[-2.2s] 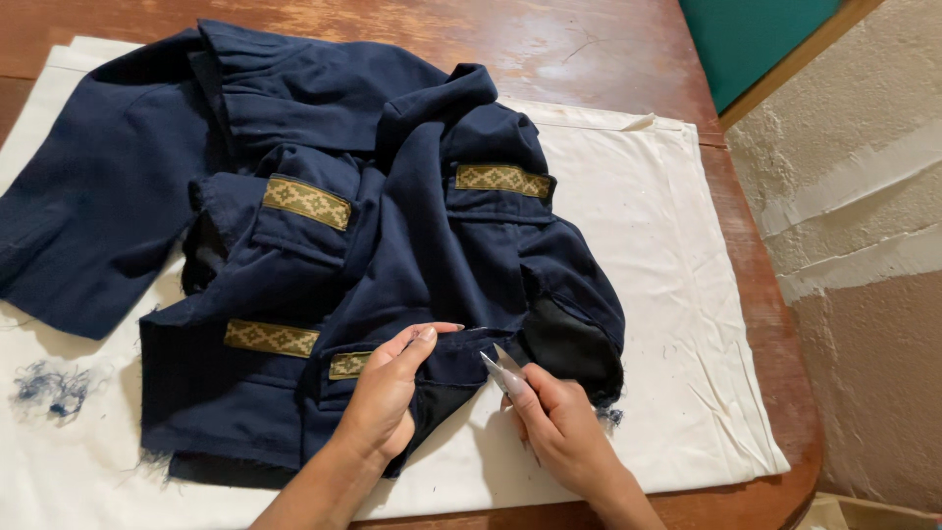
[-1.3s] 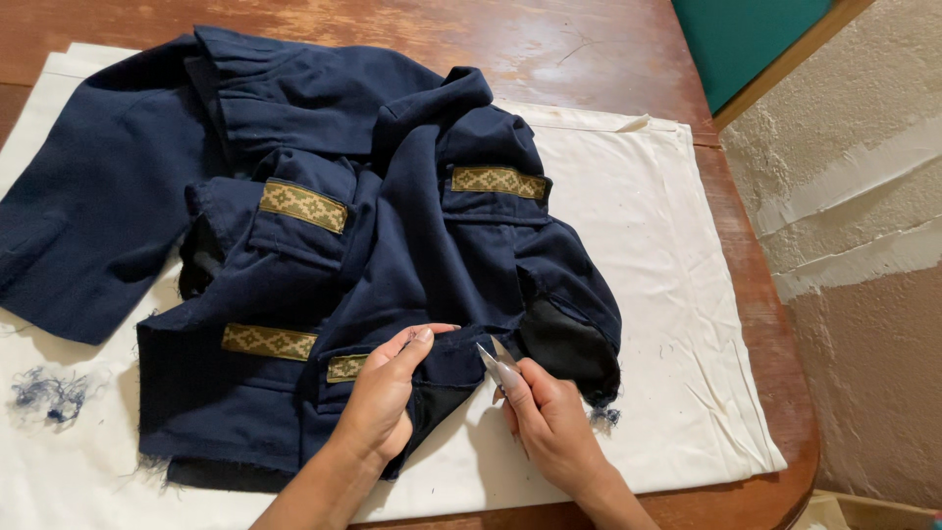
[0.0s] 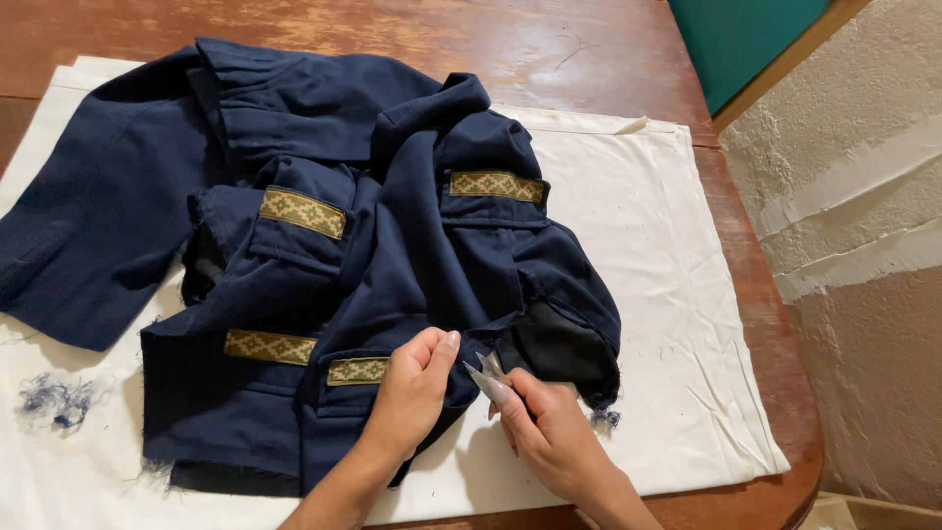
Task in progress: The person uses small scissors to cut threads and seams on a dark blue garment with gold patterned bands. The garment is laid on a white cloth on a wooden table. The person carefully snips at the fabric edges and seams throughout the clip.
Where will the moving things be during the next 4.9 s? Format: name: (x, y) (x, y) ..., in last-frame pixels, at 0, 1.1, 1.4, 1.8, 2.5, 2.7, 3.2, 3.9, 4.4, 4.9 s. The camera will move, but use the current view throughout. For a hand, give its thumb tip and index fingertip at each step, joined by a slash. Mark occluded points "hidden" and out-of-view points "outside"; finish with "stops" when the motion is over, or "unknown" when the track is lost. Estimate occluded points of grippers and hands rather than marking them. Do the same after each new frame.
small thread snips: (492, 381) (659, 344) (639, 333) (568, 331) (520, 280) (539, 275) (549, 286) (561, 263) (551, 269) (547, 270)
left hand: (453, 333)/(443, 370) (450, 331)/(433, 366) (474, 347)/(464, 344) (425, 319)/(423, 316) (464, 319)/(461, 311) (464, 316)/(464, 309) (488, 310)/(484, 300) (477, 289)/(476, 275) (466, 259)/(480, 256) (491, 267)/(508, 246)
right hand: (499, 388)/(498, 421) (670, 330)/(642, 344) (633, 335)/(617, 346) (545, 352)/(553, 359) (499, 292)/(530, 313) (515, 285)/(522, 296) (525, 312)/(529, 311) (526, 280)/(529, 277) (525, 275)/(527, 271) (505, 299)/(534, 285)

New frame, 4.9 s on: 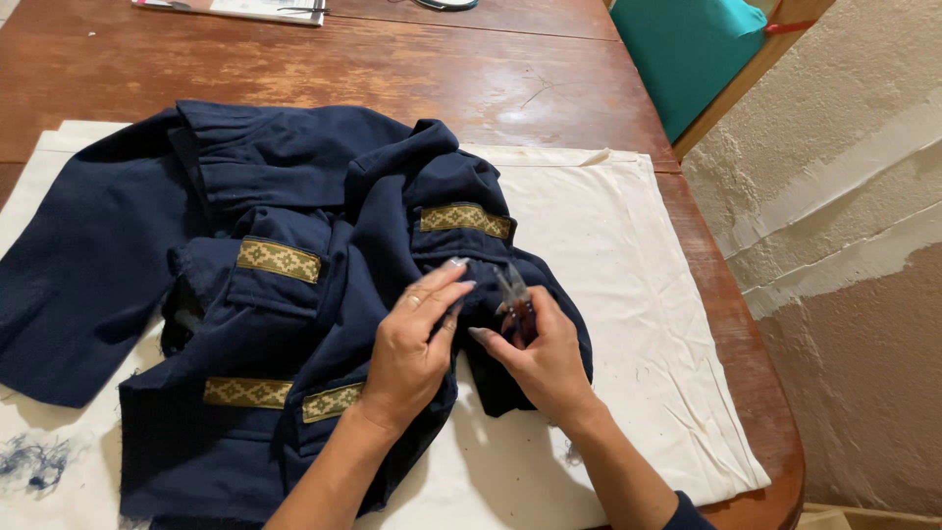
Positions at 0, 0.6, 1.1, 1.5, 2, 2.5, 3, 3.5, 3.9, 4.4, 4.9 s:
small thread snips: (517, 302) (520, 286) (488, 340) (492, 335) (488, 332) (485, 328) (477, 324) stops
left hand: (460, 303)/(474, 282) (443, 309)/(452, 313) (436, 302)/(439, 323) (435, 302)/(441, 322) (433, 301)/(446, 316) (432, 301)/(443, 318) (438, 305)/(449, 311) stops
right hand: (478, 332)/(506, 316) (511, 325)/(518, 294) (484, 351)/(505, 349) (487, 346)/(510, 342) (484, 343)/(506, 338) (482, 337)/(503, 331) (471, 332)/(491, 324) (471, 331)/(494, 325) stops

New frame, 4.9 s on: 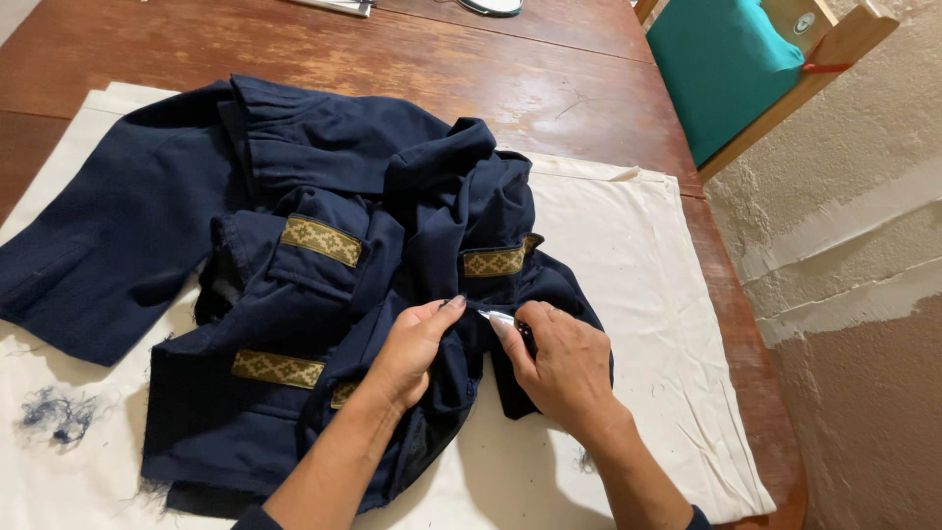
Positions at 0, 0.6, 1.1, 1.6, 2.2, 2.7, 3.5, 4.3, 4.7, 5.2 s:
small thread snips: (503, 319) (497, 321) (493, 320) (487, 320) (492, 315) (526, 312) (547, 312) (551, 316) (552, 312) (637, 432)
left hand: (467, 300)/(477, 309) (455, 291)/(472, 309) (457, 287)/(476, 314) (464, 287)/(485, 312) (483, 350)/(476, 314) (456, 332)/(473, 307) (490, 326)/(510, 304) (492, 328)/(503, 297) (493, 327)/(504, 299) (500, 326)/(516, 308)
right hand: (498, 325)/(521, 328) (490, 325)/(514, 329) (484, 326)/(509, 328) (481, 328)/(503, 327) (483, 322)/(505, 322) (521, 320)/(533, 319) (537, 325)/(544, 322) (525, 319)/(524, 315) (529, 312)/(529, 305) (611, 442)/(602, 443)

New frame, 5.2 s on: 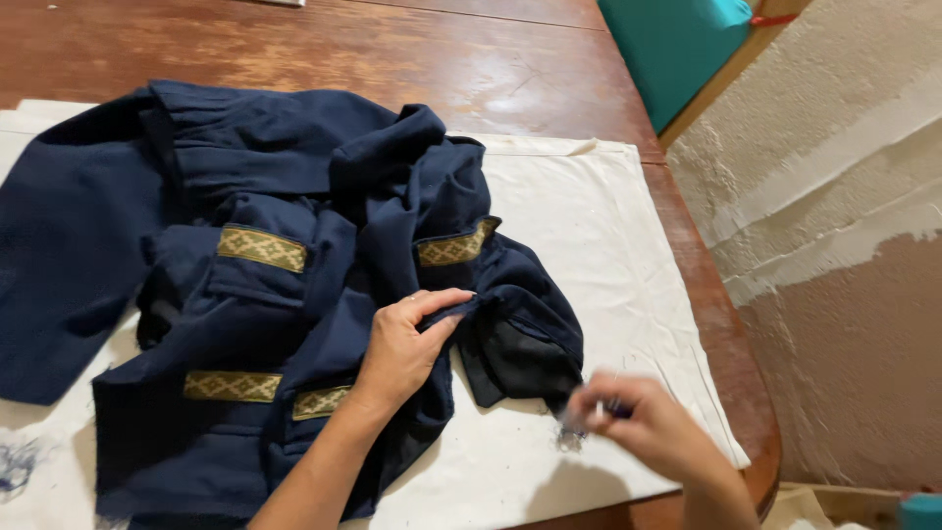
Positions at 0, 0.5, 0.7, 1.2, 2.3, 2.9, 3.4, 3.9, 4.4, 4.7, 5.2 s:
dark blue jacket with gold bands: (299, 303) (303, 300) (315, 299) (317, 298) (296, 303) stops
small thread snips: (606, 406) (612, 419) (627, 412) (651, 388) (703, 345) (478, 325) (485, 330) (480, 326) (513, 298) (476, 328) (472, 328)
small clump of blue threads: (571, 436) (577, 438) (587, 434) (610, 397) (603, 369) stops
left hand: (459, 316)/(474, 296) (477, 318)/(484, 305) (477, 321)/(487, 308) (468, 312)/(472, 309) (437, 313)/(448, 310) (430, 306)/(448, 302) stops
right hand: (582, 419)/(573, 422) (594, 436)/(591, 432) (619, 424)/(606, 425) (620, 409)/(620, 401) (672, 337)/(689, 336) (487, 342)/(506, 371) (499, 350)/(508, 373) (486, 342)/(498, 372) (516, 317)/(508, 328) (477, 346)/(489, 375) (473, 345)/(493, 374)

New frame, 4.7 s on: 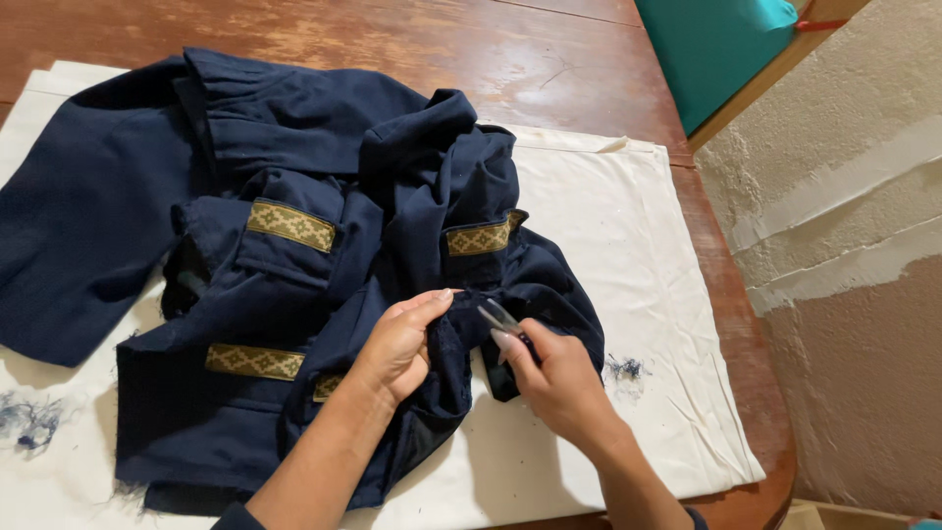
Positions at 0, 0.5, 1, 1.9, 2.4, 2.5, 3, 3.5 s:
small thread snips: (500, 319) (496, 320) (495, 317) (495, 320) (494, 318) (494, 319) (524, 295) (486, 328)
right hand: (500, 338)/(511, 368) (496, 337)/(515, 367) (494, 335)/(514, 364) (496, 338)/(513, 363) (497, 337)/(519, 361) (496, 337)/(517, 363) (525, 317)/(523, 338) (486, 347)/(509, 369)

